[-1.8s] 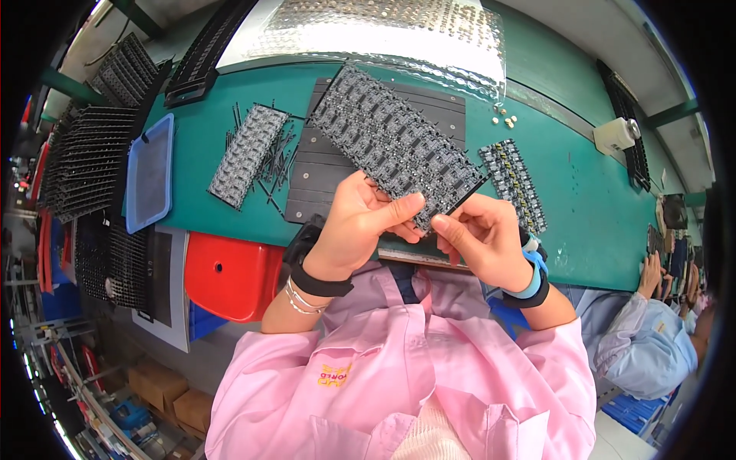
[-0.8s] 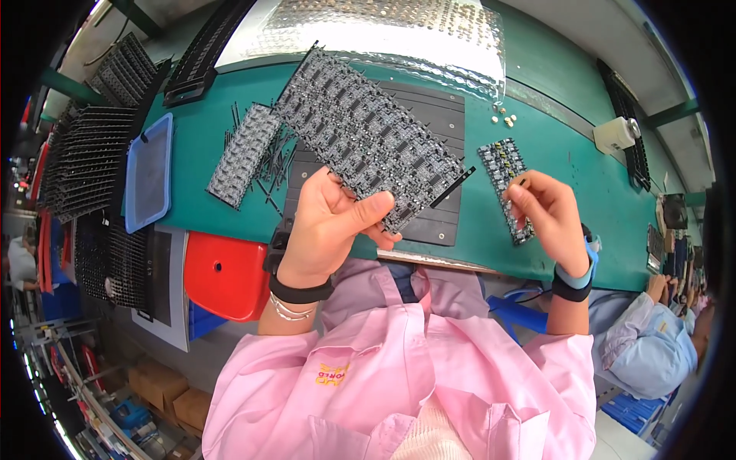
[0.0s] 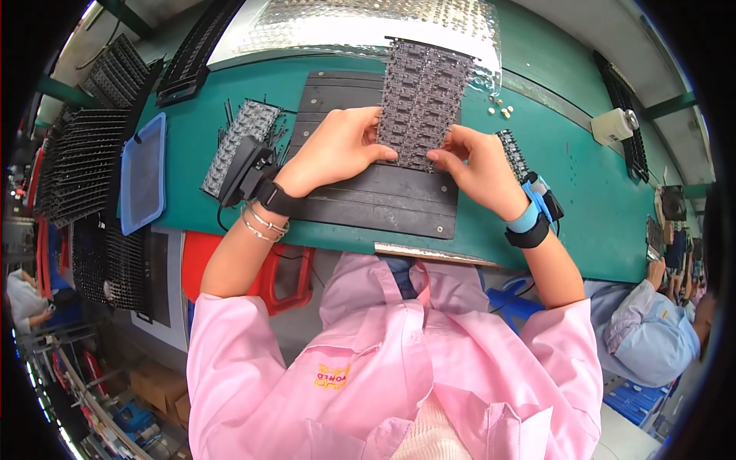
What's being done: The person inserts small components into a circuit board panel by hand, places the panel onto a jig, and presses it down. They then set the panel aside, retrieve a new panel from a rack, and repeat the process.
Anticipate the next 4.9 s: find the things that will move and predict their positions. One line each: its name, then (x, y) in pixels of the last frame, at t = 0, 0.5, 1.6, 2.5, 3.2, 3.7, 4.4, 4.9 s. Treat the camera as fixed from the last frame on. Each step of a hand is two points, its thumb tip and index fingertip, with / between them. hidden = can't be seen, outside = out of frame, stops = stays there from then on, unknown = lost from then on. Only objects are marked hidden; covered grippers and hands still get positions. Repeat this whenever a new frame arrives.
black circuit board panel: (421, 103) (402, 237) (175, 180) (260, 198) (417, 96) (408, 216) (420, 109) (409, 97)
left hand: (390, 150)/(386, 130) (368, 190)/(379, 183) (222, 195)/(215, 178) (274, 243)/(279, 224) (384, 145)/(376, 134) (373, 173)/(380, 165) (384, 151)/(380, 140) (382, 139)/(370, 131)
right hand: (433, 153)/(448, 152) (435, 205)/(431, 194) (301, 145)/(310, 144) (311, 138)/(308, 116) (425, 136)/(430, 129) (429, 184)/(427, 171) (428, 154)/(435, 141) (427, 142)/(439, 138)

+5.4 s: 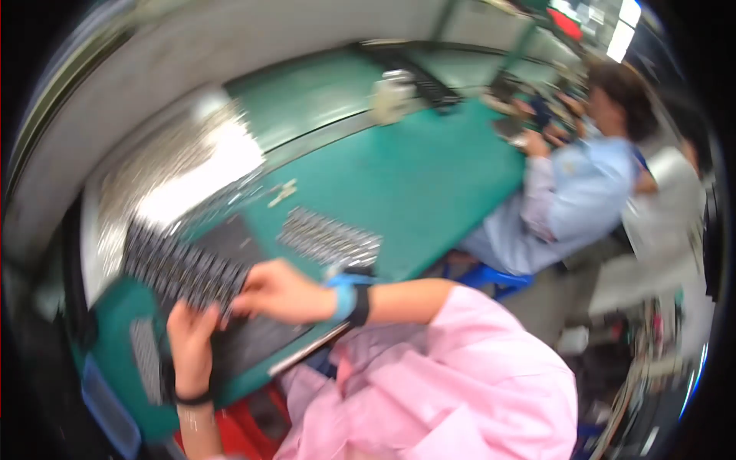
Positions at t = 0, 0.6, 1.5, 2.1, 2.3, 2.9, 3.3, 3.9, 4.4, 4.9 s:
black circuit board panel: (186, 268) (213, 280) (204, 296) (197, 289) (211, 283) (284, 268) stops
black circuit board panel: (146, 359) (146, 359) (146, 359) (145, 354) (125, 357) (209, 268) (211, 258) (229, 279) (270, 355) (192, 266)
left hand: (214, 305)/(212, 295) (223, 321)/(223, 308) (181, 351)/(175, 354) (145, 357)/(124, 361) (127, 361)/(115, 366) (212, 277)/(200, 261) (219, 292)/(206, 276) (226, 312)/(216, 301) (239, 343)/(237, 338) (218, 310)/(211, 297)
right hand: (241, 306)/(240, 301) (327, 221)/(325, 215) (243, 373)/(232, 359) (227, 314)/(220, 263) (248, 306)/(235, 256) (267, 293)/(252, 250) (249, 283)/(253, 268) (264, 290)/(262, 283) (281, 305)/(268, 307) (256, 283)/(254, 273)

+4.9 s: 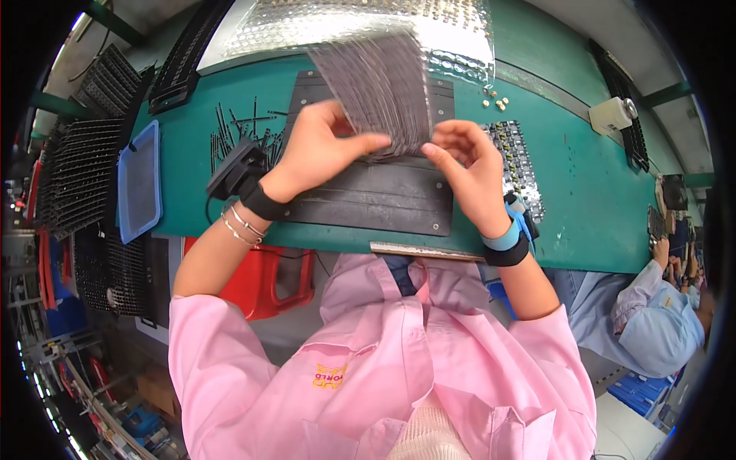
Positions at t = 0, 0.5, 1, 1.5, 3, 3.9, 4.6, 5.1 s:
black circuit board panel: (379, 94) (335, 128) (170, 200) (168, 215) (412, 110) (403, 214) (368, 111) (415, 113)
left hand: (371, 153)/(374, 136) (344, 159)/(353, 137) (197, 217)/(191, 192) (181, 241)/(181, 220) (379, 148)/(362, 137) (362, 186)/(370, 180) (377, 153)/(375, 136) (383, 146)/(381, 135)
right hand: (430, 158)/(434, 148) (396, 174)/(399, 179) (237, 204)/(249, 199) (227, 185)/(233, 174) (409, 153)/(412, 130) (429, 195)/(416, 181) (418, 190)/(413, 176) (427, 159)/(437, 151)

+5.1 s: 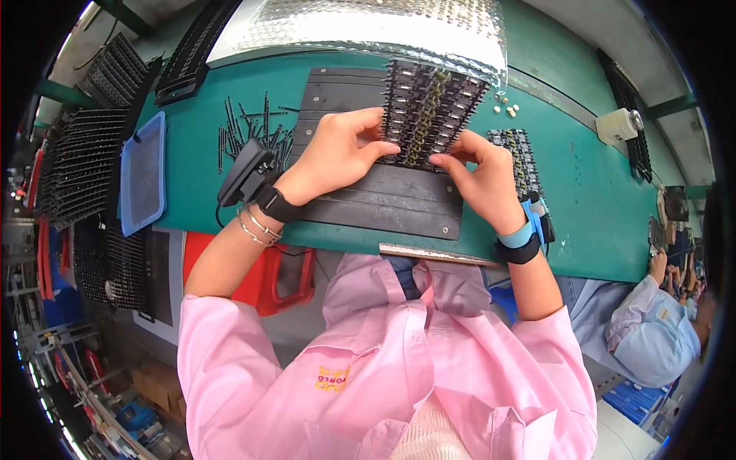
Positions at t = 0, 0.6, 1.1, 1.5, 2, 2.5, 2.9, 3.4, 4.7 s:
black circuit board panel: (429, 115) (404, 233) (420, 106) (380, 106) (261, 162) (256, 197) (370, 188) (412, 162) (409, 137)
left hand: (394, 146)/(392, 135) (374, 190)/(384, 185) (394, 139)/(382, 128) (390, 164)/(384, 139) (285, 201)/(280, 175) (263, 239)/(268, 206) (376, 195)/(354, 164) (406, 175)/(387, 163) (404, 117)/(379, 130)
right hand: (437, 161)/(448, 154) (444, 196)/(440, 192) (432, 146)/(447, 145) (428, 173)/(429, 157) (340, 206)/(353, 206) (310, 123)/(312, 93) (383, 189)/(390, 150) (425, 179)/(444, 160) (411, 121)/(434, 123)

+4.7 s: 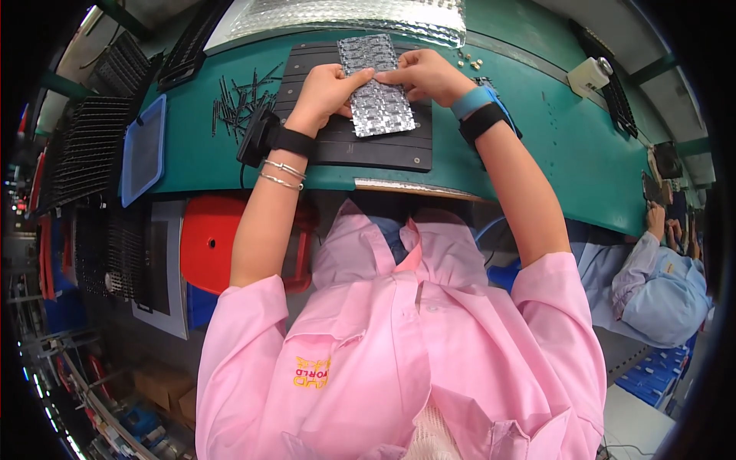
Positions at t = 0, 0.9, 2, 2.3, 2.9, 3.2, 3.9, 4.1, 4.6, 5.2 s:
black circuit board panel: (487, 112) (487, 112) (487, 112) (487, 112) (487, 112) (487, 112) (488, 103) (511, 92) (363, 88) (358, 98)
black circuit board panel: (376, 84) (371, 115) (366, 101) (362, 105) (420, 73) (509, 98) (548, 139) stops
left hand: (373, 72)/(353, 88) (368, 106)/(349, 104) (363, 86)/(338, 96) (360, 87)/(340, 95) (356, 75)/(351, 80) (470, 73)/(468, 84) (452, 141)/(447, 130) (450, 122)/(440, 114) (369, 97)/(365, 92) (360, 100)/(343, 104)
right hand: (380, 76)/(402, 76) (386, 105)/(410, 97) (364, 91)/(390, 87) (357, 89)/(374, 84) (401, 59)/(406, 66) (503, 82)/(493, 85) (484, 132)/(506, 111) (514, 115)/(515, 101) (387, 100)/(389, 95) (368, 100)/(379, 101)

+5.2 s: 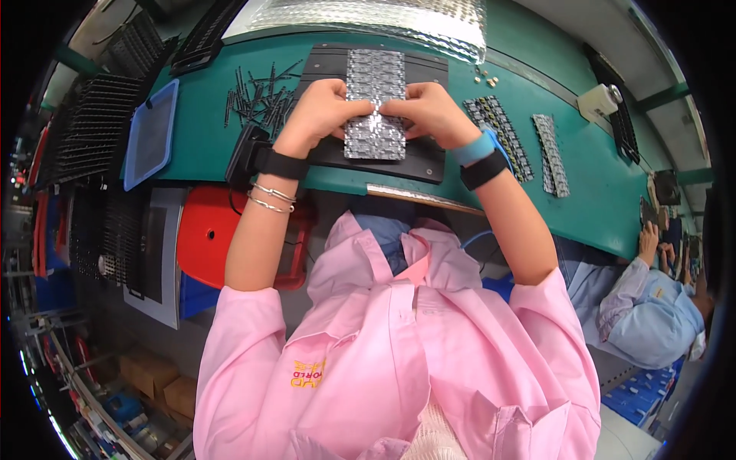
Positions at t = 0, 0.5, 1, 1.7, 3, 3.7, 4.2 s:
black circuit board panel: (375, 105) (382, 103) (380, 98) (557, 137) (555, 153) stops
black circuit board panel: (501, 136) (501, 136) (508, 143) (515, 151) (387, 110) stops
left hand: (376, 106)/(359, 108) (381, 102)/(359, 104) (376, 96)/(364, 99) (504, 145)/(514, 114) (384, 118)/(365, 110) (389, 109)/(364, 111) (388, 108)/(365, 105)
right hand: (384, 107)/(394, 109) (383, 103)/(400, 104) (379, 97)/(393, 95) (564, 128)/(557, 125) (397, 117)/(403, 106) (386, 107)/(408, 111) (383, 107)/(399, 101)

